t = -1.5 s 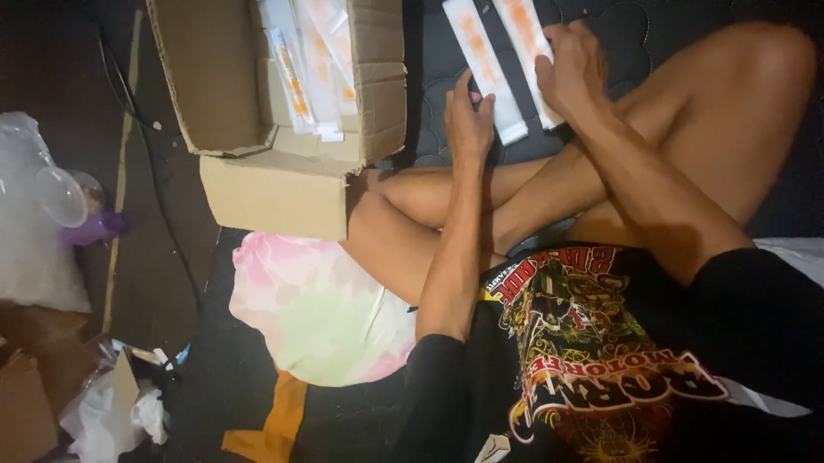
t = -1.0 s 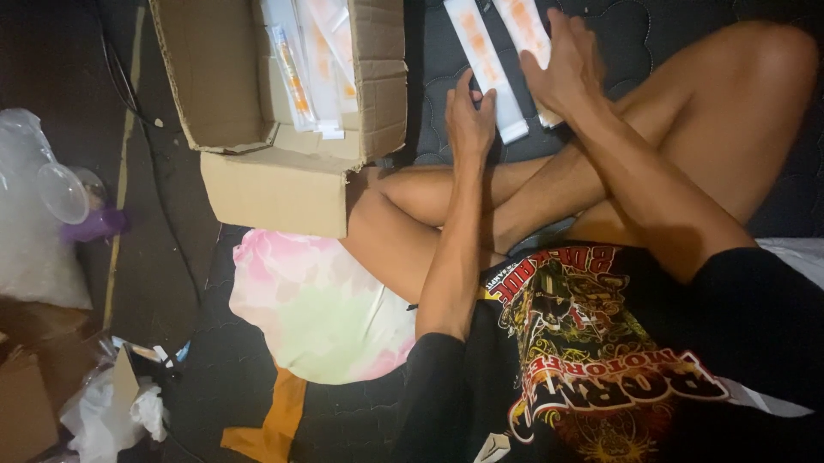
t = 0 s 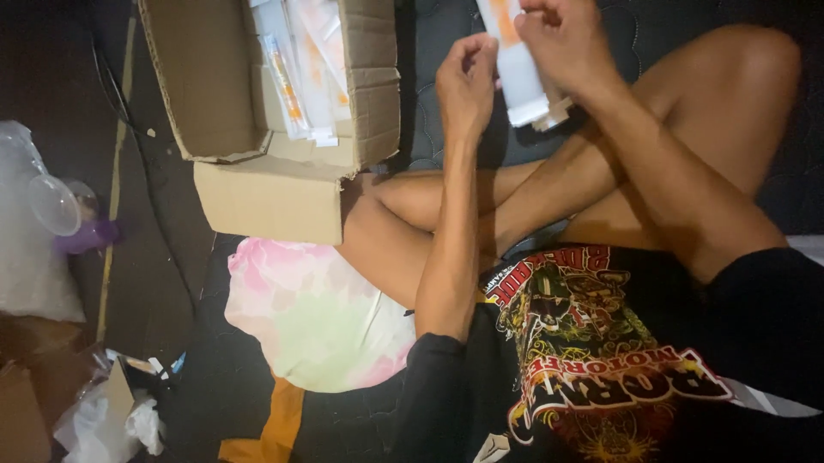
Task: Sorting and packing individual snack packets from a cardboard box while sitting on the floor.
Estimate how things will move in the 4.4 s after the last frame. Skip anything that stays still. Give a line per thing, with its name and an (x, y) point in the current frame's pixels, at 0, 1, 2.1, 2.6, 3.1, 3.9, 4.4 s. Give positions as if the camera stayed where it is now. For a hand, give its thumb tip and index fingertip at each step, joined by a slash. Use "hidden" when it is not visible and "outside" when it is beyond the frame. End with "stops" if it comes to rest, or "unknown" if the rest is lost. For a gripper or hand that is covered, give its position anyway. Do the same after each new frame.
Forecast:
translucent plastic packet with orange print: (511, 49) (532, 50) (518, 47) (506, 46) stops
translucent plastic packet with orange print: hidden hidden hidden (358, 60) (367, 73) (496, 78) (513, 101)
left hand: (491, 47)/(495, 44) (519, 58)/(500, 42) (484, 60)/(466, 40) (359, 98)/(348, 87) (371, 109)/(365, 112) (487, 114)/(487, 88) (490, 137)/(496, 119)
right hand: (527, 24)/(524, 8) (550, 33)/(546, 28) (532, 20)/(527, 10) (363, 112)/(372, 42) (379, 107)/(382, 36) (527, 36)/(509, 28) (547, 48)/(537, 50)

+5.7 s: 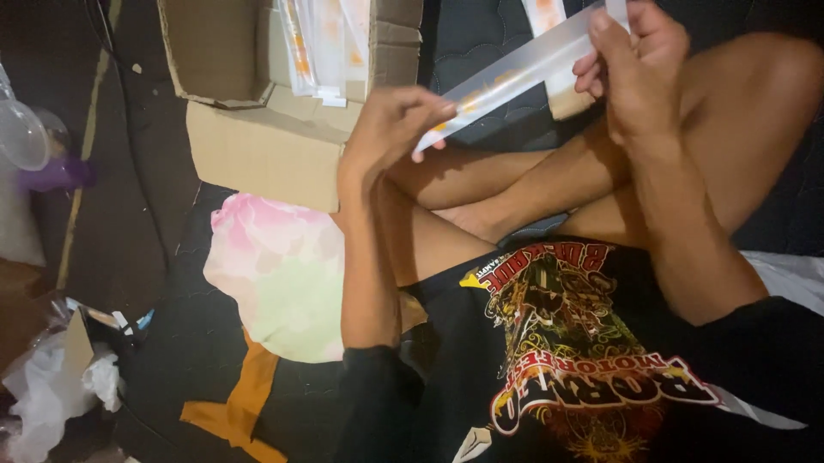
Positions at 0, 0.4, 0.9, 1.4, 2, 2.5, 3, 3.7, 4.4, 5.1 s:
translucent plastic packet with orange print: (515, 75) (500, 76) (481, 73) (520, 57) (490, 53) (496, 41) (502, 33) (501, 79) (496, 52) (427, 79)
left hand: (451, 110)/(449, 115) (420, 110)/(420, 111) (396, 100)/(394, 104) (420, 91)/(421, 91) (410, 85)/(411, 83) (419, 73)/(415, 64) (408, 68)/(415, 64) (446, 96)/(452, 84) (461, 136)/(465, 132) (384, 34)/(394, 39)
right hand: (601, 23)/(594, 19) (574, 32)/(569, 37) (556, 28)/(550, 40) (444, 87)/(438, 128) (564, 18)/(529, 25) (571, 2)/(536, 10) outside/(542, 5) (515, 6)/(517, 15) outside/(494, 14) (442, 63)/(451, 81)

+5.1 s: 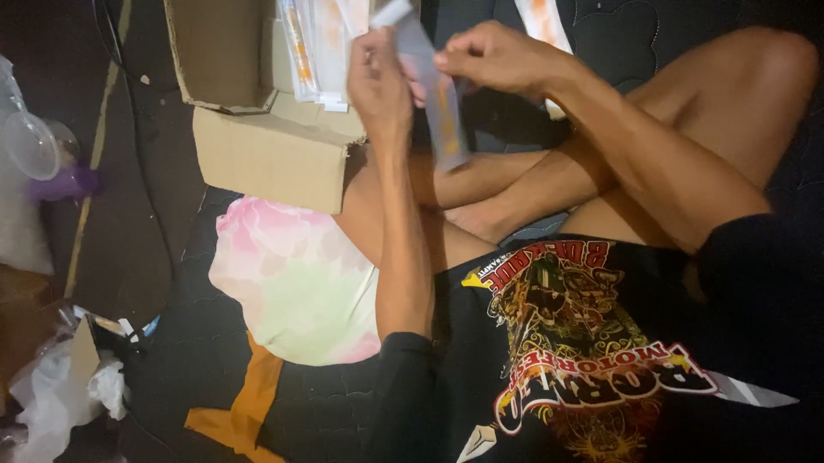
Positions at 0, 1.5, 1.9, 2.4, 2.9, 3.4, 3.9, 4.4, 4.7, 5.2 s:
translucent plastic packet with orange print: (426, 82) (438, 122) (439, 101) (485, 105) (486, 86) (490, 86) (484, 72) (486, 89) (472, 98) (475, 100)
left hand: (384, 38)/(393, 44) (376, 145)/(380, 140) (354, 154)/(360, 150) (496, 82)/(496, 105) (402, 129)/(406, 121) (401, 117)/(411, 114) (403, 115)/(411, 110) (403, 125)/(411, 121) (392, 130)/(400, 127) (400, 137)/(406, 134)
right hand: (440, 67)/(450, 85) (487, 67)/(446, 87) (510, 70)/(503, 25) (499, 79)/(492, 72) (582, 28)/(576, 28) (581, 41)/(571, 40) (576, 41)/(564, 49) (516, 67)/(498, 78) (557, 54)/(539, 54) (555, 54)/(546, 50)

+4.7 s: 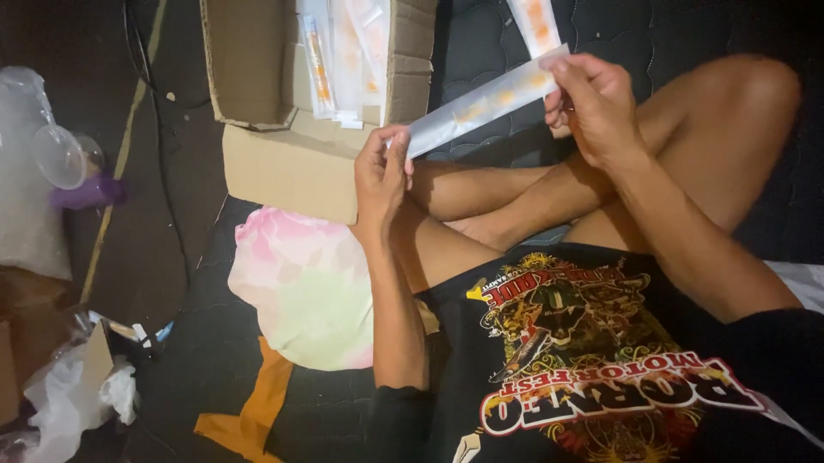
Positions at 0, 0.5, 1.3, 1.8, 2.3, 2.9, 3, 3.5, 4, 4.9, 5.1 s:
translucent plastic packet with orange print: (479, 107) (482, 108) (511, 103) (497, 99) (484, 118) (475, 131) (475, 129) (489, 86) (545, 79) (556, 62) (545, 22)
left hand: (403, 136)/(410, 133) (410, 143)/(415, 141) (463, 145)/(471, 144) (414, 138)/(425, 138) (431, 117)/(440, 116) (453, 103)/(457, 107) (452, 100)/(456, 104) (432, 128)/(433, 122) (508, 144)/(512, 136) (554, 62)/(526, 42) (474, 60)/(483, 40)
right hand: (560, 67)/(544, 67) (559, 67)/(550, 63) (576, 41)/(574, 44) (577, 55)/(573, 57) (543, 95)/(544, 42) (484, 121)/(478, 110) (485, 123)/(477, 109) (579, 47)/(578, 47) (556, 53)/(563, 34) (567, 48)/(575, 41) (536, 35)/(541, 15)

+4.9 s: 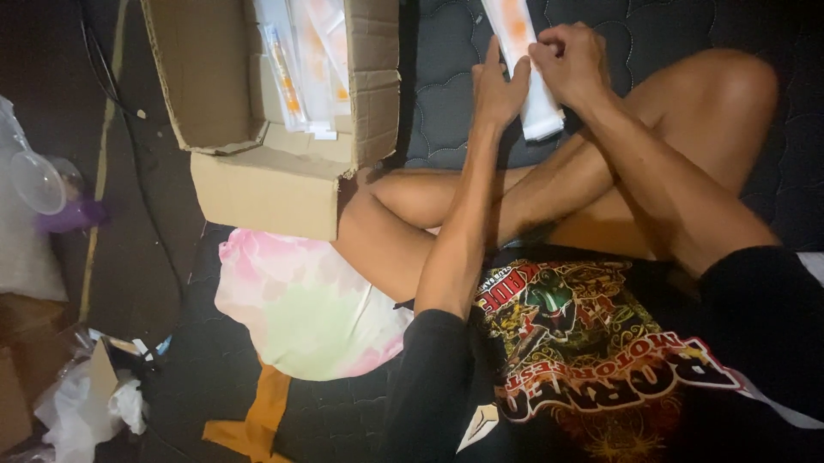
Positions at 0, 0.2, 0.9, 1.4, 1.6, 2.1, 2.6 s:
translucent plastic packet with orange print: (525, 62) (506, 28) (508, 60) (508, 60) (508, 60) hidden hidden
translucent plastic packet with orange print: hidden hidden (364, 58) (360, 64) (341, 64) (463, 96) (486, 102)
left hand: (524, 62)/(494, 40) (435, 74)/(441, 53) (371, 111)/(353, 103) (354, 107)/(360, 114) (327, 104)/(334, 99) (441, 156)/(448, 158) (433, 154)/(434, 141)
right hand: (535, 48)/(543, 39) (498, 41)/(502, 21) (394, 109)/(401, 29) (385, 106)/(394, 27) (363, 104)/(380, 25) (475, 71)/(455, 73) (520, 67)/(507, 57)

